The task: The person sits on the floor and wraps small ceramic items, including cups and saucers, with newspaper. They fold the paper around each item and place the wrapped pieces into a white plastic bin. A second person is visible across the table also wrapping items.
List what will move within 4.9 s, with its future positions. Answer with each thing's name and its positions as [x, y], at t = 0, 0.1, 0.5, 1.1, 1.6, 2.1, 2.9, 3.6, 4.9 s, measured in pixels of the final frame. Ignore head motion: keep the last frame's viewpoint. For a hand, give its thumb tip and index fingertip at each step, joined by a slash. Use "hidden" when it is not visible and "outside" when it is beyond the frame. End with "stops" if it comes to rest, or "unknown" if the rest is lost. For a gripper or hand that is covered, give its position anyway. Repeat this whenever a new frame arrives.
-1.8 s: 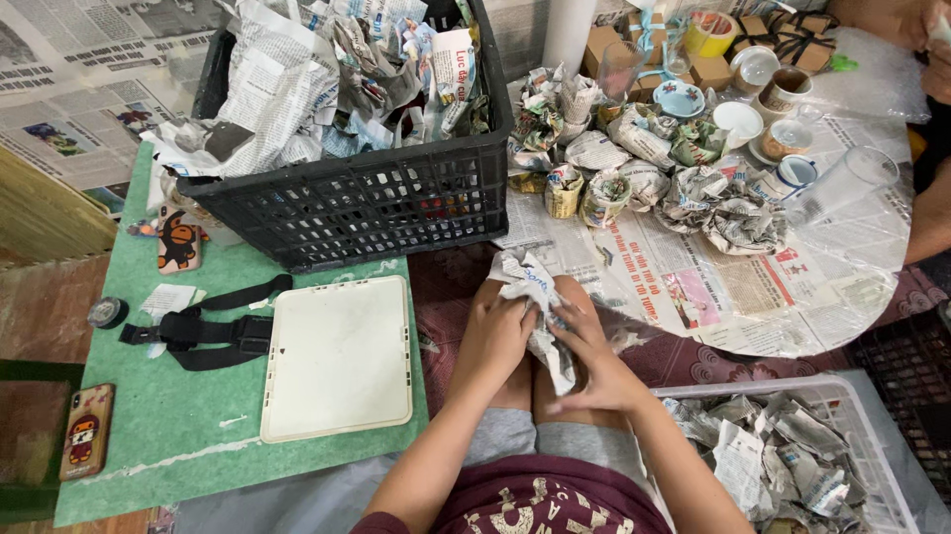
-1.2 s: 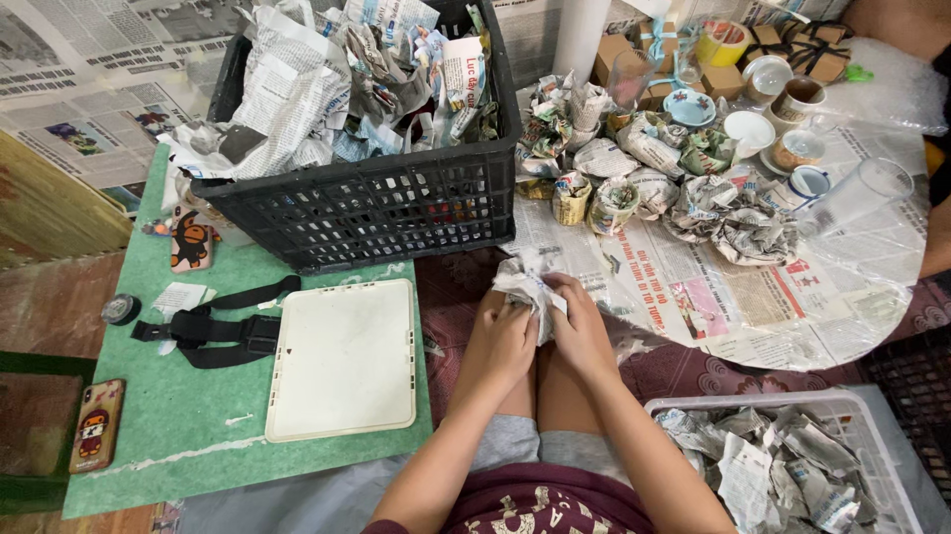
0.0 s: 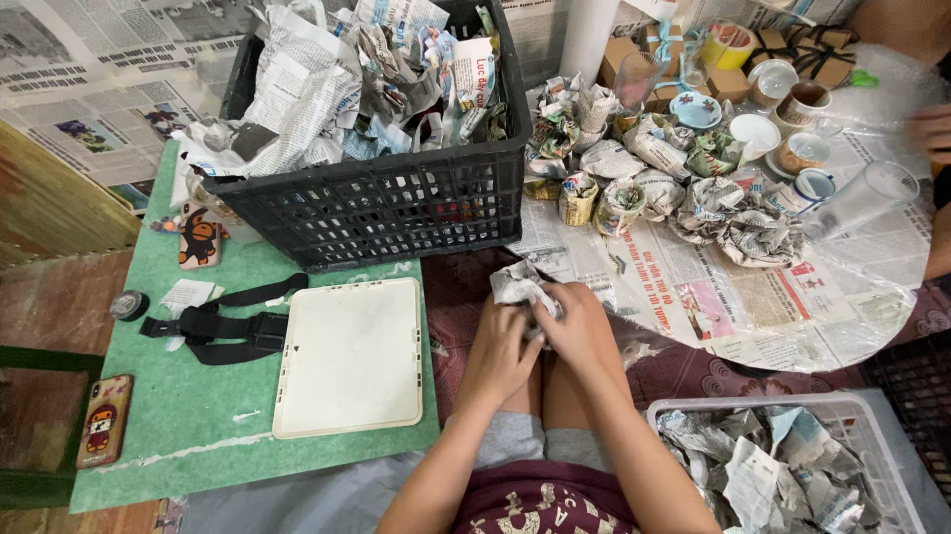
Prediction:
small newspaper-wrapped ceramic bundle: [526, 300] [530, 305] [551, 316] [555, 321] [549, 317] [538, 315] [547, 316] [543, 326] [593, 305]
left hand: [535, 336]/[527, 316] [514, 325]/[503, 302] [547, 304]/[534, 276] [545, 340]/[550, 310] [561, 353]/[557, 329] [545, 339]/[545, 324] [544, 332]/[551, 326] [532, 323]/[530, 298] [572, 281]/[587, 287]
right hand: [536, 304]/[540, 289] [541, 309]/[543, 293] [572, 318]/[566, 300] [568, 315]/[563, 287] [564, 288]/[552, 285] [553, 287]/[530, 300] [555, 284]/[534, 302] [560, 290]/[549, 298] [610, 289]/[588, 274]

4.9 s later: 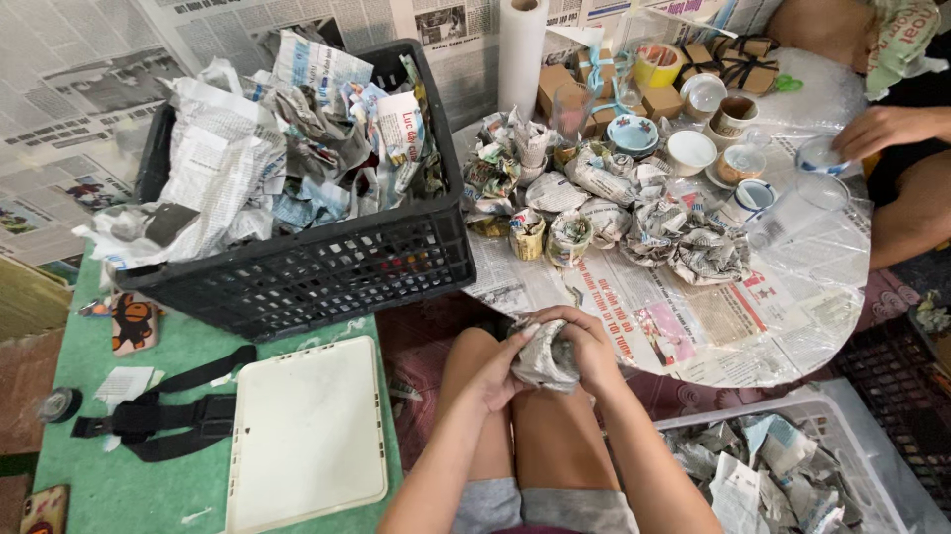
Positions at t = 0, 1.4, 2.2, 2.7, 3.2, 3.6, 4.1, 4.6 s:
small newspaper-wrapped ceramic bundle: [545, 356] [612, 242] [683, 182] [692, 190] stops
small white ceramic saucer: [691, 148] [691, 148] [691, 148] [691, 148] [696, 137] [685, 130] [608, 239] [595, 296]
left hand: [524, 326]/[542, 327] [595, 228]/[611, 232] [603, 229]/[605, 219] [603, 235]/[601, 203] [604, 237]/[608, 218] [607, 238]/[613, 230] [568, 252]/[581, 279] [575, 294]/[575, 291]
right hand: [561, 335]/[537, 322] [601, 268]/[613, 208] [675, 203]/[692, 166] [678, 183]/[693, 174] [685, 158]/[687, 157] [684, 147]/[681, 143] [640, 267]/[643, 257] [618, 340]/[614, 318]

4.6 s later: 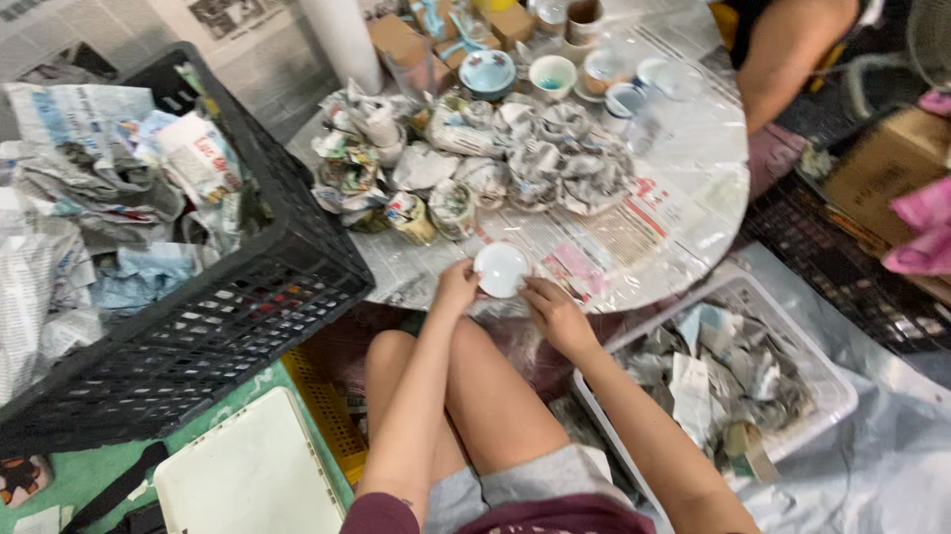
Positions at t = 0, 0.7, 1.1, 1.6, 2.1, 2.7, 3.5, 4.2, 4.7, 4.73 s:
newspaper sheet with blue print: [710, 326] [713, 329] [737, 317] [560, 393] [427, 461] [440, 419] [455, 430] [449, 447] [430, 417] [429, 416]
left hand: [485, 270]/[484, 266] [564, 308]/[556, 281] [597, 353]/[606, 346] [525, 385]/[496, 337] [415, 406]/[406, 394] [388, 411]/[377, 391] [386, 411]/[344, 364] [337, 413]/[379, 365] [392, 401]/[379, 389] [391, 400]/[379, 387]
right hand: [532, 311]/[522, 291] [679, 345]/[685, 331] [754, 346]/[764, 344] [603, 375]/[603, 330] [452, 506]/[448, 416] [524, 369]/[511, 363] [496, 346]/[488, 334] [478, 357]/[491, 349] [507, 289]/[528, 281] [509, 288]/[530, 281]

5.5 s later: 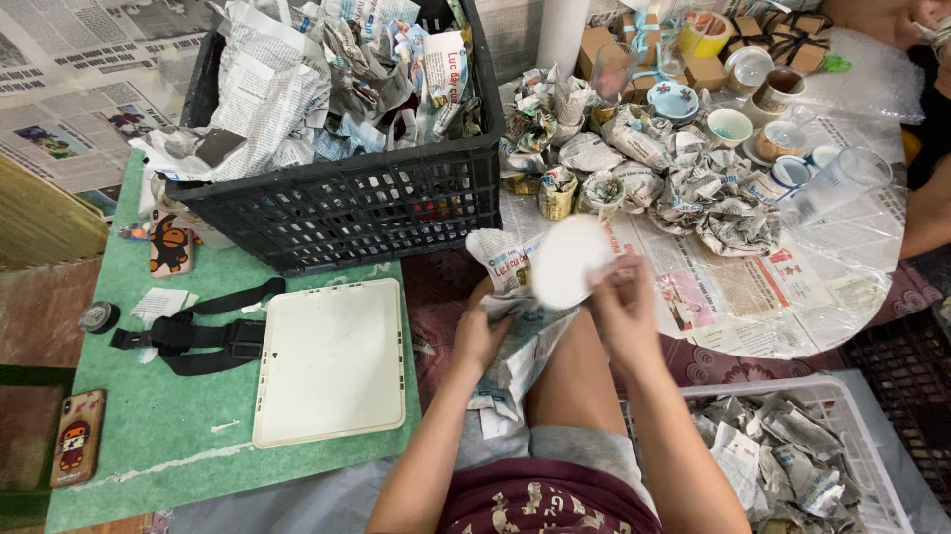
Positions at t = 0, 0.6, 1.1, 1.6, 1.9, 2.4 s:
small white ceramic saucer: [571, 261] [545, 327] [528, 330] hidden hidden hidden
newspaper sheet with blue print: [517, 329] [531, 364] [523, 370] [546, 346] [554, 344] [540, 348]
left hand: [514, 316]/[509, 298] [508, 311]/[500, 299] [490, 317]/[490, 304] [528, 375]/[538, 334] [551, 375]/[555, 349] [523, 362]/[527, 348]
right hand: [595, 279]/[609, 270] [574, 323]/[579, 314] [551, 323]/[561, 309] [558, 328]/[554, 304] [589, 348]/[610, 339] [559, 341]/[544, 329]

